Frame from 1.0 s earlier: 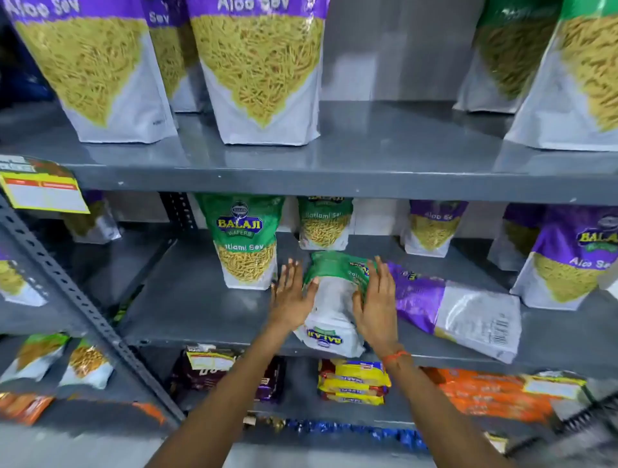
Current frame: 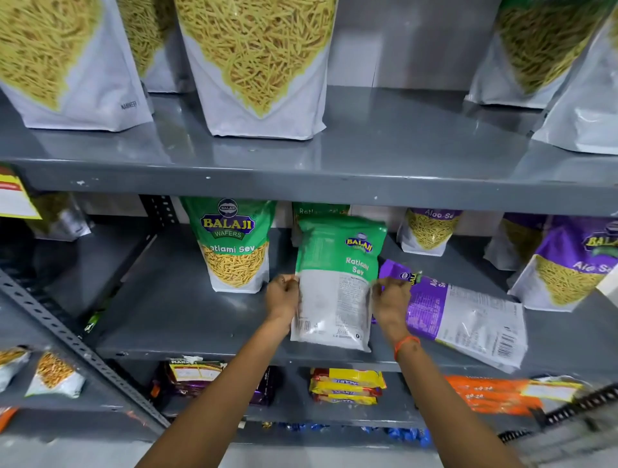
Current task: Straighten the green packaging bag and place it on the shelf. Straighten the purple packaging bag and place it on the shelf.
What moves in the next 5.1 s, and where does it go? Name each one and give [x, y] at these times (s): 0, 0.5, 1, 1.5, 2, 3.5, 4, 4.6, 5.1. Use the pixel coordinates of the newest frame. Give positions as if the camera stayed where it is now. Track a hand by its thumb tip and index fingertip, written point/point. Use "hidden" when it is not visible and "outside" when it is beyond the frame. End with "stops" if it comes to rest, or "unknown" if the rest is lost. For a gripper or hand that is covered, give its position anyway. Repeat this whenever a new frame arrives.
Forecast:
green Balaji Ratlami Sev bag: [336, 282] [341, 260] [335, 260] [326, 254] [329, 246] stops
purple Balaji Aloo Sev bag: [458, 315] [458, 315] [458, 315] [458, 315] [456, 308] [469, 263] [459, 264] [469, 252] [469, 252]
left hand: [293, 282]/[296, 282] [297, 276]/[293, 270] [347, 303]/[312, 272] [305, 276]/[302, 283] [337, 310]/[329, 306] [482, 313]/[457, 294] [463, 289]/[440, 276] [465, 285]/[436, 255] [560, 304]/[526, 273]
right hand: [378, 285]/[378, 287] [378, 274]/[374, 269] [371, 292]/[366, 289] [348, 274]/[358, 255] [376, 290]/[378, 274] [502, 297]/[498, 286] [489, 295]/[490, 277] [506, 290]/[509, 265] [579, 300]/[592, 277]

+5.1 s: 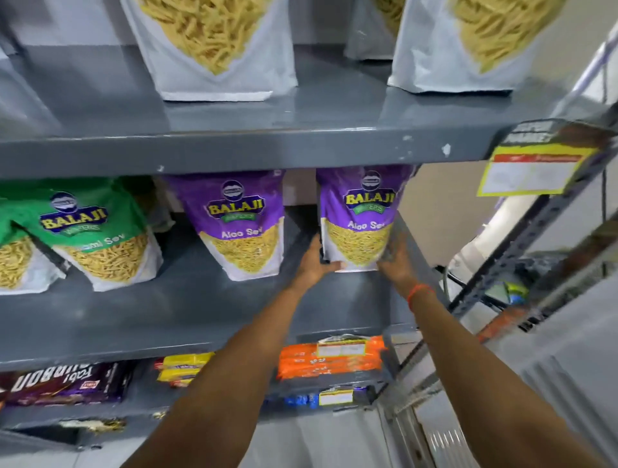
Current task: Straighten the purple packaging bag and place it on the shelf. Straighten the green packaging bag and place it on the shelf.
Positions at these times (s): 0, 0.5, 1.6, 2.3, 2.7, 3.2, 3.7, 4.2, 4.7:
green Balaji Ratlami Sev bag: [92, 232] [92, 232] [92, 232] [92, 232] [92, 232] [109, 236] [72, 278] [13, 290] [13, 290]
purple Balaji Aloo Sev bag: [238, 222] [238, 222] [253, 232] [256, 262] [274, 266] stops
purple Balaji Aloo Sev bag: [362, 217] [384, 251] [407, 256] [407, 256] [407, 256] [407, 256] [407, 256] hidden hidden
green Balaji Ratlami Sev bag: [14, 253] [14, 253] [14, 253] [14, 253] [14, 253] [14, 253] [14, 253] [14, 253] outside
left hand: [345, 265]/[326, 237] [366, 312]/[350, 294] [238, 274]/[226, 254] [218, 321]/[180, 279] [87, 282]/[47, 264] [87, 296]/[84, 297] [45, 345]/[57, 328] outside outside
right hand: [372, 258]/[390, 234] [401, 305]/[400, 281] [271, 268]/[280, 251] [260, 314]/[268, 272] [128, 282]/[134, 243] [133, 288]/[149, 265] [105, 340]/[124, 309] outside [7, 292]/[31, 264]

